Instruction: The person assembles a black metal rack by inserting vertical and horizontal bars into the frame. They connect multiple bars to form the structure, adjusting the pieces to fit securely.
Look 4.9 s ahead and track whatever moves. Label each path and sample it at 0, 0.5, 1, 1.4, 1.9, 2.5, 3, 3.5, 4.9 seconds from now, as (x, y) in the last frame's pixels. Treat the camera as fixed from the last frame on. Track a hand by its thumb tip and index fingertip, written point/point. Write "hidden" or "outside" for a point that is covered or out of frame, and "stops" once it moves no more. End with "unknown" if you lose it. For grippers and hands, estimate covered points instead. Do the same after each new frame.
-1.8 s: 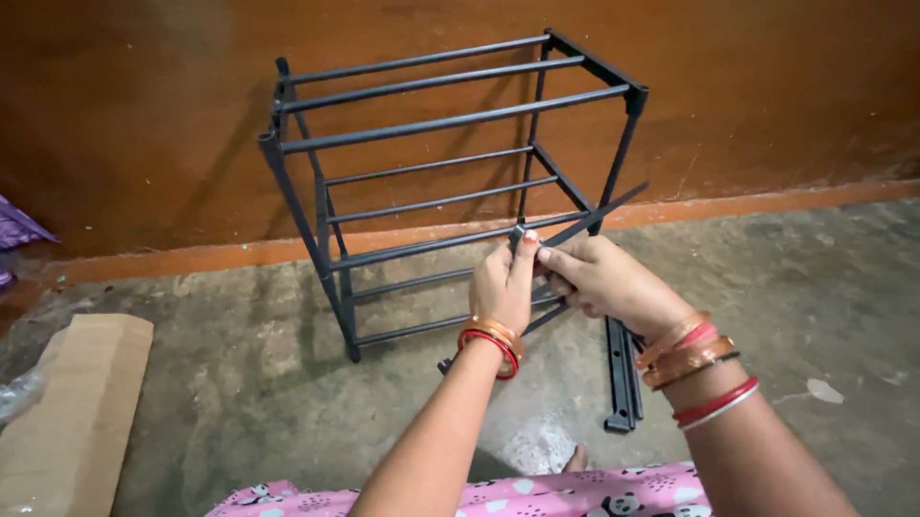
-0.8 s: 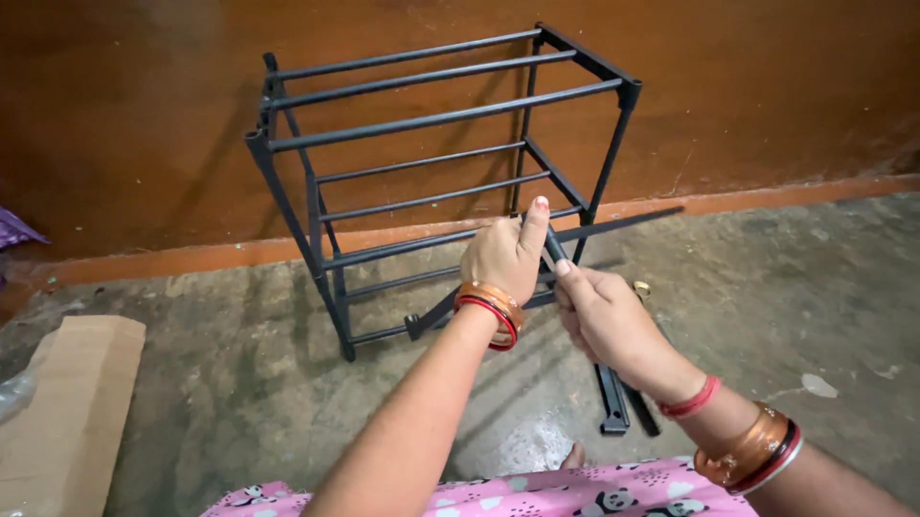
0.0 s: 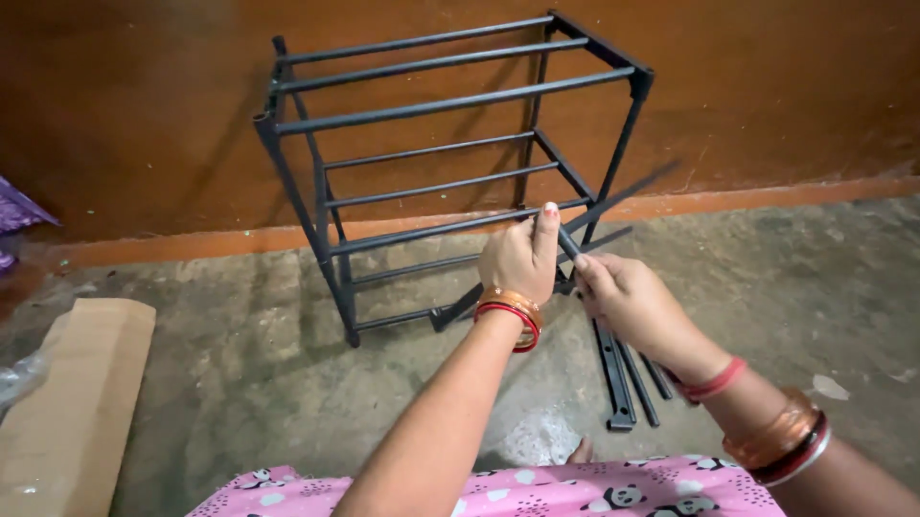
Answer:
black plastic side bracket: (486, 284) (486, 277) (475, 257) (484, 260) (497, 270) (475, 302) (488, 294) (514, 244) (533, 219)
short black tube: (615, 313) (606, 284) (569, 296) (596, 271) (576, 320) (621, 300) (641, 314) (676, 340) (676, 340)
long black metal rod: hidden hidden hidden hidden hidden (575, 346) (581, 344) (605, 361) (629, 361)
long black metal rod: (568, 258) (569, 253) (570, 248) (567, 242) (596, 274) (584, 286) (592, 279) (611, 279) (680, 283)
long black metal rod: (611, 201) (613, 208) (601, 196) (596, 182) (662, 262) (596, 216) (609, 208) (628, 206) (698, 190)
left hand: (551, 208)/(550, 243) (519, 176)/(531, 216) (509, 185)/(506, 233) (534, 179)/(538, 223) (542, 203)/(535, 233) (463, 196)/(483, 232) (481, 180)/(501, 229) (519, 261)/(524, 281) (504, 253)/(516, 281)
right hand: (580, 254)/(583, 282) (571, 228)/(542, 241) (536, 249)/(536, 276) (562, 253)/(567, 260) (547, 272)/(544, 291) (599, 296)/(603, 296) (546, 283)/(545, 268) (534, 267)/(531, 248) (539, 316)/(527, 344)

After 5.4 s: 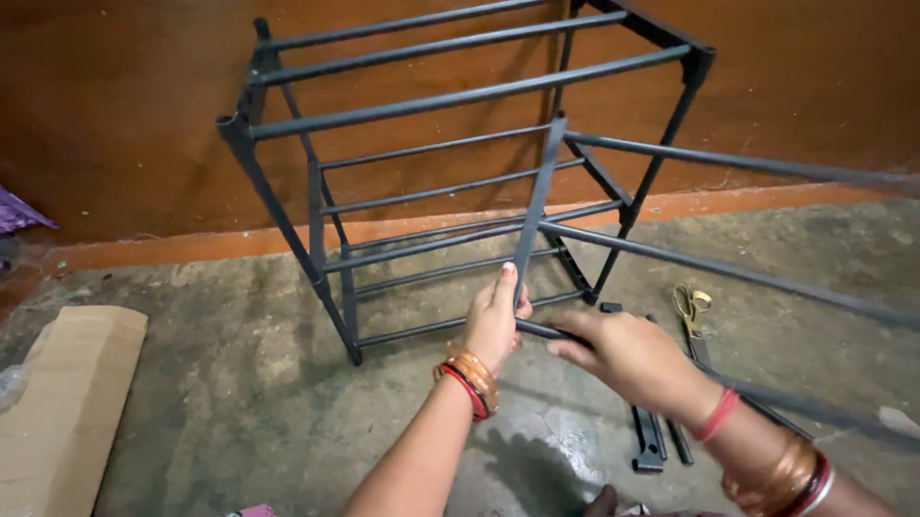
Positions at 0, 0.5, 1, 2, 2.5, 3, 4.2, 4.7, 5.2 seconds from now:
black plastic side bracket: (533, 223) (524, 228) (527, 237) (506, 278) (523, 284) (510, 291) (497, 292) (514, 294) (506, 308)
long black metal rod: (712, 382) (726, 335) (712, 340) (669, 347) stops
long black metal rod: (726, 270) (727, 250) (673, 296) (669, 364) (665, 375) (664, 345) (677, 348) (581, 466) (581, 466)
long black metal rod: (747, 162) (742, 159) (694, 211) (715, 277) (713, 301) (689, 265) (665, 268) (692, 305) (680, 342)
left hand: (507, 267)/(525, 300) (502, 265)/(521, 298) (506, 278)/(518, 307) (515, 288)/(501, 301) (529, 288)/(526, 315) (510, 283)/(519, 319) (498, 293)/(497, 335) (508, 303)/(504, 340) (513, 313)/(507, 306)
right hand: (558, 347)/(555, 321) (593, 337)/(581, 317) (602, 348)/(593, 320) (540, 309)/(539, 303) (533, 318)/(532, 341) (526, 319)/(523, 311) (589, 353)/(580, 324) (600, 265)/(604, 247) (571, 283)/(568, 270)

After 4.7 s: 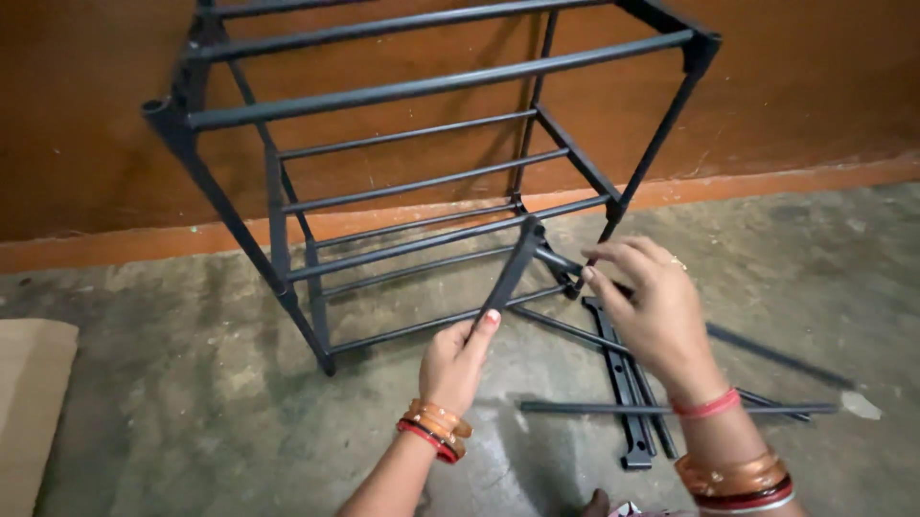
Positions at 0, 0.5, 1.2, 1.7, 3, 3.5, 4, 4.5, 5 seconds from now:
black plastic side bracket: (496, 304) (488, 323) (483, 368) (463, 343) (458, 351) (458, 353) (432, 372) (466, 387) (502, 367)
long black metal rod: (690, 319) (678, 360) (700, 311) (664, 415) (659, 420) (661, 411) (706, 328) (660, 368) outside
left hand: (490, 315)/(486, 354) (496, 329)/(489, 319) (484, 319)/(498, 351) (492, 321)/(486, 343) (483, 316)/(480, 342) (492, 330)/(486, 353) (439, 296)/(448, 342) (466, 320)/(480, 345) (491, 303)/(499, 317)
right hand: (591, 276)/(595, 256) (559, 295)/(556, 279) (523, 312)/(537, 298) (521, 331)/(537, 363) (521, 335)/(515, 361) (525, 344)/(510, 368) (568, 300)/(569, 285) (561, 359)/(541, 322) (508, 390)/(509, 338)

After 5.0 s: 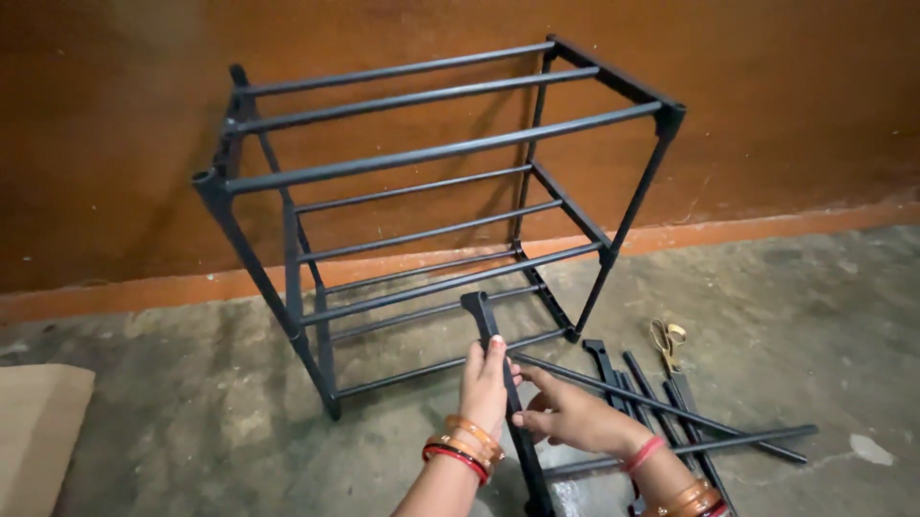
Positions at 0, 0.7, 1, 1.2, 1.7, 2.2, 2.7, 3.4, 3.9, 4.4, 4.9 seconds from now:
black plastic side bracket: (509, 399) (520, 392) (594, 408) (646, 400) (677, 405) (638, 341) (727, 295) (701, 334) (674, 376) (671, 398) (692, 398)
long black metal rod: (569, 508) (569, 508) (569, 508) (569, 508) (763, 515) hidden hidden hidden hidden hidden hidden
long black metal rod: (676, 451) (676, 451) (676, 451) (676, 451) (729, 507) hidden hidden hidden hidden hidden hidden
black three-tier metal rack: (431, 230) (431, 230) (431, 230) (431, 230) (431, 230) (431, 230) (431, 230) (422, 288) (419, 300) (419, 296) (425, 302)
left hand: (496, 339)/(505, 351) (504, 352)/(512, 347) (592, 380)/(592, 379) (658, 393)/(643, 375) (691, 408)/(683, 389) (661, 332)/(650, 320) (540, 287)/(520, 242) (510, 367)/(499, 359) (511, 376)/(493, 373) (515, 375)/(499, 374) (529, 378)/(511, 381)
right hand: (514, 420)/(514, 371) (526, 410)/(523, 392) (594, 417)/(590, 407) (676, 461)/(663, 407) outside/(683, 452) (643, 401)/(640, 356) (707, 300)/(690, 297) (698, 321)/(684, 322) (688, 350)/(663, 367) (663, 376)/(651, 376) (697, 387)/(672, 382)

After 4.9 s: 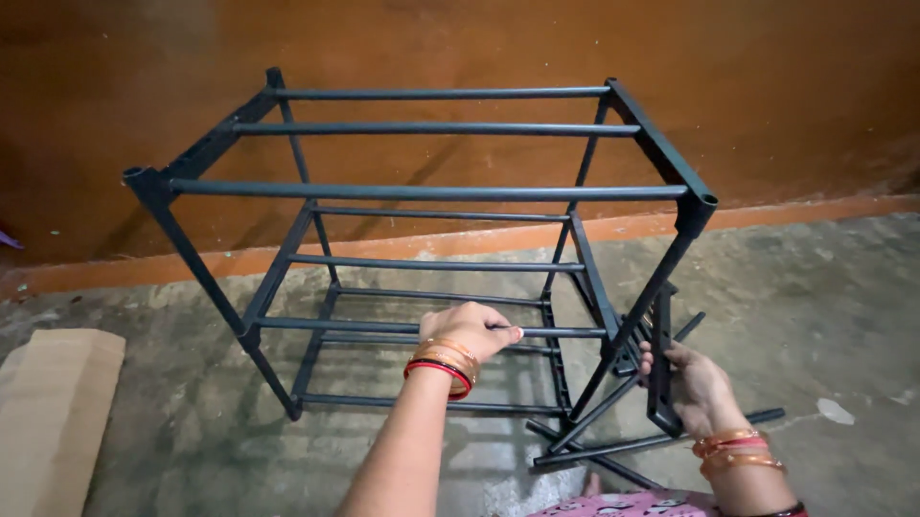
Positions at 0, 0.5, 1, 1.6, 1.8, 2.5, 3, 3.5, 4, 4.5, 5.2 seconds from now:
black plastic side bracket: (661, 356) (646, 341) (652, 331) (714, 282) (720, 234) (704, 221) (677, 164) (668, 148) (697, 121) (682, 116) (637, 125)
left hand: (523, 332)/(507, 335) (523, 330)/(507, 332) (524, 329)/(507, 331) (519, 331)/(503, 333) (518, 328)/(503, 331) (517, 327)/(501, 330) (517, 327)/(501, 329) (515, 330)/(500, 331) (513, 330)/(497, 330) (513, 331)/(496, 332) (650, 110)/(650, 130)
right hand: (667, 347)/(646, 342) (652, 339)/(643, 329) (674, 339)/(649, 322) (727, 282)/(708, 274) (741, 258)/(724, 227) (702, 265)/(719, 229) (706, 185)/(702, 158) (711, 156)/(683, 145) (699, 160)/(729, 120) (687, 185)/(713, 137) (677, 206)/(693, 157)

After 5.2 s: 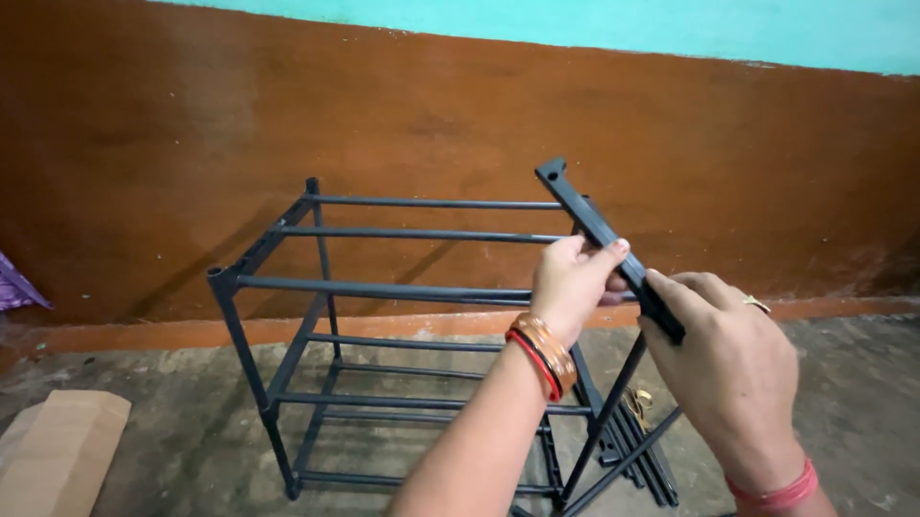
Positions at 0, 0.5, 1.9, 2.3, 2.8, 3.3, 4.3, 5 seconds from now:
black plastic side bracket: (611, 247) (648, 247) (677, 238) (685, 265) (663, 280) (674, 281) (701, 354) (655, 373)
left hand: (621, 236)/(623, 250) (635, 286)/(606, 304) (630, 279)/(602, 304) (629, 278)/(601, 303) (624, 283)/(588, 315) (616, 287)/(590, 311) (685, 331)/(687, 319) (574, 497)/(568, 491)
right hand: (646, 315)/(655, 277) (674, 278)/(687, 264) (727, 298)/(720, 297) (741, 320)/(725, 322) (726, 330)/(704, 330) (713, 339)/(705, 335) (719, 421)/(716, 419) (678, 429)/(676, 428)

